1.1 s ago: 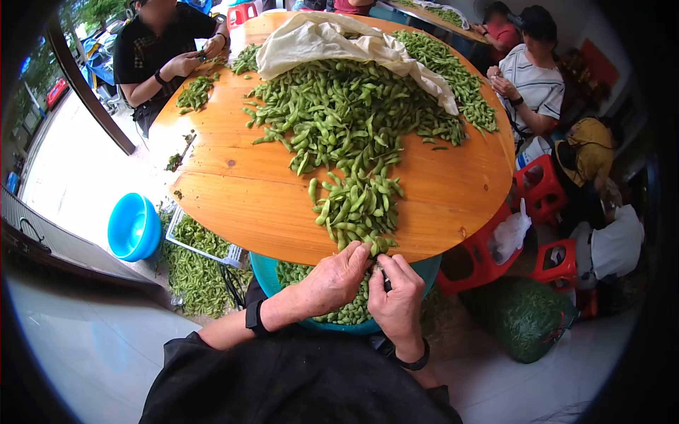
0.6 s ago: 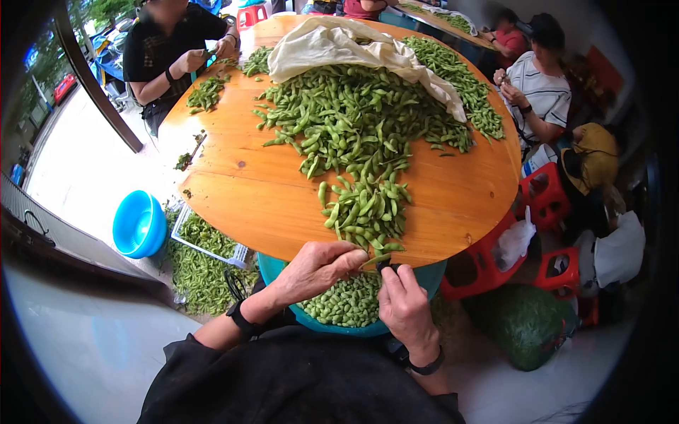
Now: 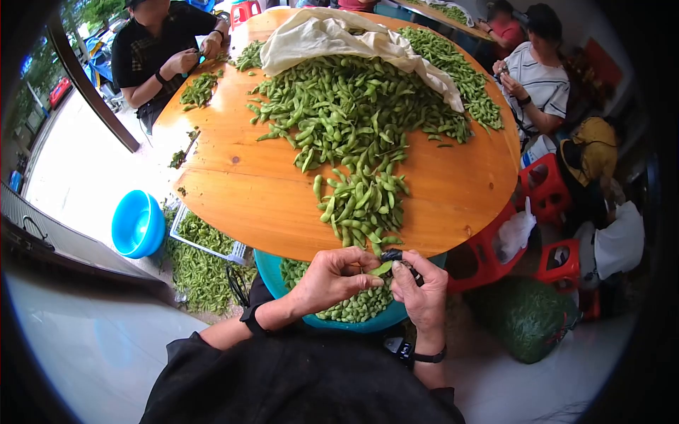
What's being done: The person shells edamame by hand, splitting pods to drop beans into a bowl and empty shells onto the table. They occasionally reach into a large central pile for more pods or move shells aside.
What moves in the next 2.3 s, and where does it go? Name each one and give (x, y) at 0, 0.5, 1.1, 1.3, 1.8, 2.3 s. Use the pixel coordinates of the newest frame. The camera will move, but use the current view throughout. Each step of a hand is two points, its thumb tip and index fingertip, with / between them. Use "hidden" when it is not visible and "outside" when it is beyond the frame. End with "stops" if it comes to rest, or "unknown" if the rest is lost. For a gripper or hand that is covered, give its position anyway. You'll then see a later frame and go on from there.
small black shelling tool: (395, 258) (386, 266) (389, 268) (384, 268) (390, 257) (392, 260)
left hand: (376, 283)/(376, 269) (370, 277)/(366, 271) (376, 286)/(370, 285) (377, 278)/(370, 278) (365, 254)/(377, 265) (364, 255)/(376, 256)
right hand: (395, 264)/(389, 254) (384, 281)/(382, 272) (388, 282)/(385, 275) (383, 283)/(384, 271) (389, 269)/(381, 264) (390, 271)/(393, 262)

